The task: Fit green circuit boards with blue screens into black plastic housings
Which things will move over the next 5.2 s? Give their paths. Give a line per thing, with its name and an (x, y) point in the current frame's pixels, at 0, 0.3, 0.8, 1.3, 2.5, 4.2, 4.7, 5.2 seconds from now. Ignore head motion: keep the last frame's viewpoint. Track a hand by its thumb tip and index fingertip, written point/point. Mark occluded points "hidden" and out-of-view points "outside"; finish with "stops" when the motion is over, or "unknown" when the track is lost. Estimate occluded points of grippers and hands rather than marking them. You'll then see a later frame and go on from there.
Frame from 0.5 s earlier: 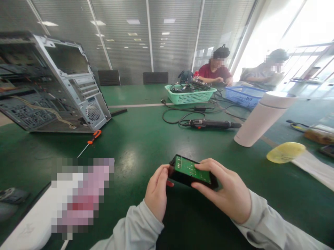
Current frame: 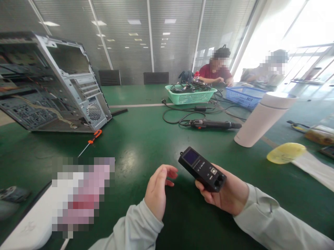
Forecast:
black plastic housing: (202, 169) (199, 173) (200, 175) (202, 175) (207, 168) (238, 164) (303, 191) (303, 191)
green circuit board with blue screen: (198, 165) (200, 163) (199, 174) (199, 176) (178, 171) (168, 165) (170, 164) (175, 164)
left hand: (167, 165)/(176, 173) (170, 173)/(170, 158) (182, 182)/(183, 172) (183, 182)/(183, 172) (173, 165)/(182, 170) (163, 164)/(177, 164) (166, 162)/(176, 167) (179, 168)/(177, 166)
right hand: (200, 162)/(194, 179) (197, 172)/(198, 167) (202, 182)/(197, 164) (201, 184)/(199, 166) (205, 172)/(202, 159) (235, 168)/(237, 156) unknown

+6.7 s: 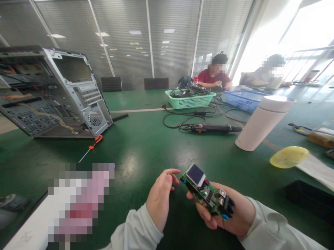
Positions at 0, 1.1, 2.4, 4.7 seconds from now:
green circuit board with blue screen: (206, 191) (201, 192) (193, 191) hidden
left hand: (171, 171)/(180, 174) (200, 206)/(193, 187) (196, 199)/(187, 174) (171, 174)/(173, 172)
right hand: (200, 188)/(188, 199) (201, 201)/(197, 167) (193, 196)/(191, 182) unknown

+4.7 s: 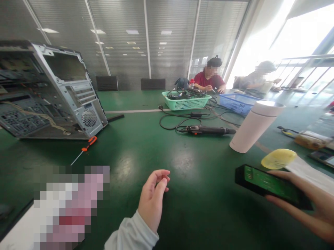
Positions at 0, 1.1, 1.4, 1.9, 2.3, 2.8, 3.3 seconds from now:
black plastic housing: hidden (194, 187) (197, 179) (195, 181) (198, 185) (207, 185) (209, 189)
green circuit board with blue screen: hidden (189, 183) (192, 174) (192, 180) (194, 184) (192, 183) (188, 193)
left hand: (168, 178)/(170, 175) (159, 171)/(168, 178) (158, 173)/(167, 176) (173, 186)/(172, 171) (176, 187)/(176, 180) (176, 187)/(176, 181) (190, 200)/(184, 182)

